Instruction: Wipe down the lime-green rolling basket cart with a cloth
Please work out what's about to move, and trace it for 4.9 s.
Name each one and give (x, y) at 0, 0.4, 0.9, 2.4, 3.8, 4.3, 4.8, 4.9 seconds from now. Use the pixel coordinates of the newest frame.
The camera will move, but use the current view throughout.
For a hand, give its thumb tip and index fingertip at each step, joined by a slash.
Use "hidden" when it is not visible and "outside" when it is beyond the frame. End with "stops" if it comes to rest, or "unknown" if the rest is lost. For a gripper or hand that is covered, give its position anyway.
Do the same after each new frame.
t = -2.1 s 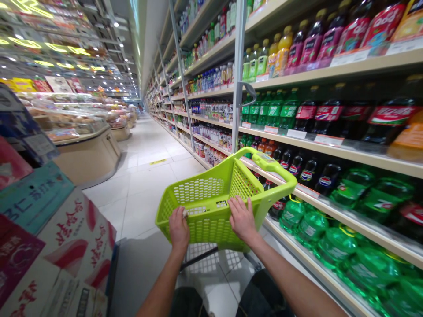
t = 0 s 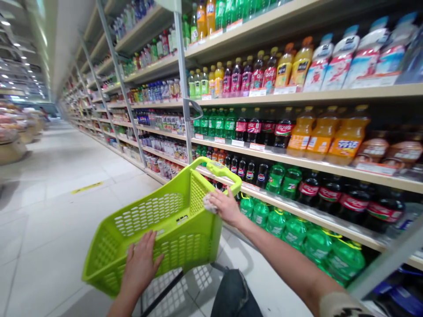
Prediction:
lime-green basket cart: (167, 229) (167, 230) (168, 236) (175, 231) (175, 227) (172, 224) stops
small white cloth: (210, 204) (205, 209) (206, 215) (168, 243) (190, 251) (178, 253) (164, 263) (162, 264)
left hand: (157, 252)/(155, 233) (159, 257)/(159, 235) (158, 262)/(157, 238) (128, 295)/(121, 269) (178, 285)/(180, 252) (153, 284)/(161, 258) (151, 281)/(158, 251) (150, 281)/(158, 252)
right hand: (217, 205)/(209, 200) (212, 211)/(203, 204) (214, 214)/(204, 208) (172, 239)/(161, 236) (195, 259)/(183, 250) (181, 266)/(173, 252) (174, 268)/(163, 258) (170, 272)/(158, 263)

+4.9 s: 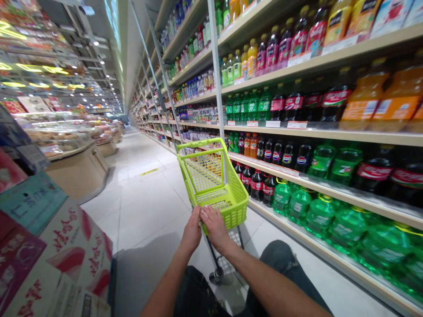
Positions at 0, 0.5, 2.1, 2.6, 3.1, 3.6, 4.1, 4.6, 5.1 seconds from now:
small white cloth: (204, 214) (210, 211) (214, 209) (221, 206) (219, 209) (211, 211) (222, 212) (233, 219) (228, 234)
right hand: (210, 221)/(201, 212) (219, 217)/(209, 213) (215, 218)/(207, 212) (229, 210)/(219, 203) (228, 218)/(217, 212) (213, 220)/(203, 217) (229, 221)/(220, 216) (240, 218)/(236, 206) (229, 223)/(227, 218)

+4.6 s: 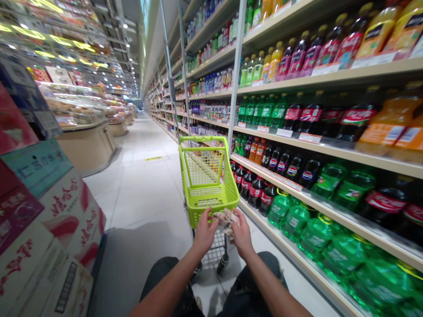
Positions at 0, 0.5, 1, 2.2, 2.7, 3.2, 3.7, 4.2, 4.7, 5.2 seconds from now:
small white cloth: (225, 221) (218, 235) (220, 226) (226, 237) (218, 221) (207, 229) (222, 207) (209, 214) (210, 207) (235, 201)
left hand: (215, 218)/(213, 207) (214, 231)/(218, 230) (222, 227)/(219, 219) (189, 220)/(195, 204) (193, 218)/(203, 204) (188, 217)/(197, 199) (193, 218)/(201, 205) (196, 219)/(202, 206) (196, 220)/(202, 206) (200, 221)/(205, 205)
right hand: (232, 221)/(231, 209) (221, 224)/(220, 219) (220, 232)/(224, 215) (230, 233)/(220, 222) (224, 230)/(213, 218) (206, 233)/(198, 227) (226, 224)/(217, 216) (218, 214)/(208, 204) (210, 217)/(201, 205) (237, 207)/(228, 198)

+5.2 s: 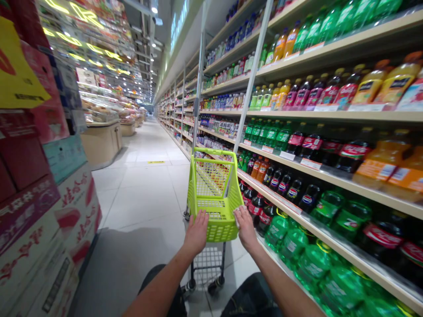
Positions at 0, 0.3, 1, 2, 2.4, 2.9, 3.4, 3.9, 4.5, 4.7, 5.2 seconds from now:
lime-green basket cart: (215, 196) (215, 197) (217, 197) (219, 197) (218, 198) (219, 198) (220, 197) (218, 197) (212, 197) (208, 198) (203, 201)
small white cloth: (237, 216) (233, 217) (236, 219) (236, 218) (241, 218) (238, 219) (243, 219) (247, 216) (239, 224) (248, 223) (251, 216)
left hand: (202, 231)/(208, 215) (199, 232)/(206, 216) (200, 231)/(206, 215) (202, 232)/(208, 215) (202, 232)/(208, 216) (201, 231)/(208, 216) (201, 227)/(210, 216) (215, 237)/(217, 220) (218, 227)/(226, 212) (201, 211)/(210, 197) (187, 207)/(198, 193)
right hand: (238, 222)/(230, 212) (234, 221)/(227, 211) (240, 224)/(232, 212) (240, 227)/(231, 213) (244, 224)/(235, 211) (241, 227)/(232, 211) (245, 227)/(238, 212) (250, 223)/(242, 211) (243, 235)/(233, 220) (254, 231)/(245, 219) (252, 220)/(244, 209)

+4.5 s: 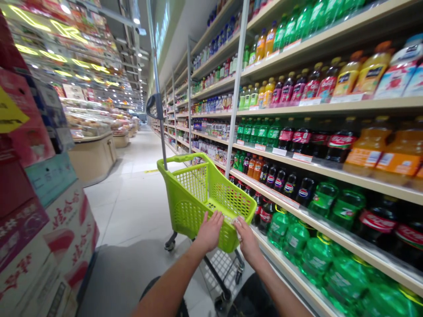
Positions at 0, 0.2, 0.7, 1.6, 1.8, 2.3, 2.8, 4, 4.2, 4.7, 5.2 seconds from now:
lime-green basket cart: (208, 202) (204, 203) (199, 207) (197, 211) (196, 213) (195, 212) (195, 212) (194, 213) (193, 210) (194, 207) (198, 205)
small white cloth: (237, 225) (246, 223) (249, 216) (233, 210) (205, 209) (198, 203) (203, 205) (232, 211) (248, 209) (253, 212) (225, 207)
left hand: (215, 231)/(223, 215) (198, 217)/(205, 202) (183, 215)/(193, 199) (174, 217)/(183, 200) (159, 211)/(164, 193) (151, 209)/(152, 189) (166, 211)/(173, 194) (182, 218)/(189, 200) (183, 218)/(189, 200) (186, 218)/(190, 199) (163, 208)/(161, 189)
right hand: (241, 236)/(231, 223) (252, 231)/(242, 219) (249, 220)/(241, 210) (233, 215)/(226, 204) (210, 212)/(203, 201) (198, 208)/(190, 197) (203, 209)/(196, 200) (230, 216)/(227, 204) (250, 213)/(244, 207) (252, 218)/(245, 206) (227, 215)/(221, 200)

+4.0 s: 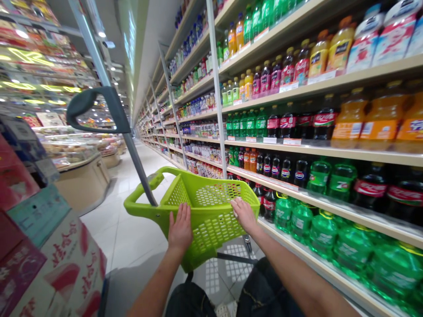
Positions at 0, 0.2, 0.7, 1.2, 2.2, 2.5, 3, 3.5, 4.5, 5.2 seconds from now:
lime-green basket cart: (197, 218) (196, 216) (197, 213) (200, 209) (199, 207) (198, 205) (197, 208) (199, 208) (194, 205) (193, 201)
small white cloth: (235, 208) (250, 203) (255, 204) (227, 206) (210, 204) (221, 205) (255, 203) (256, 204) (250, 222) (235, 206)
left hand: (186, 226)/(190, 206) (186, 226)/(190, 207) (190, 225)/(190, 206) (164, 221)/(159, 202) (179, 223)/(178, 204) (197, 219)/(198, 204) (211, 223)/(211, 205) (211, 224)/(210, 206) (210, 220)/(208, 204) (204, 217)/(204, 200)
right hand: (233, 213)/(228, 202) (253, 206)/(246, 201) (255, 210)/(247, 200) (231, 213)/(221, 199) (213, 213)/(202, 201) (229, 214)/(217, 202) (258, 209)/(251, 198) (257, 209)/(252, 198) (260, 235)/(247, 219) (243, 215)/(232, 204)

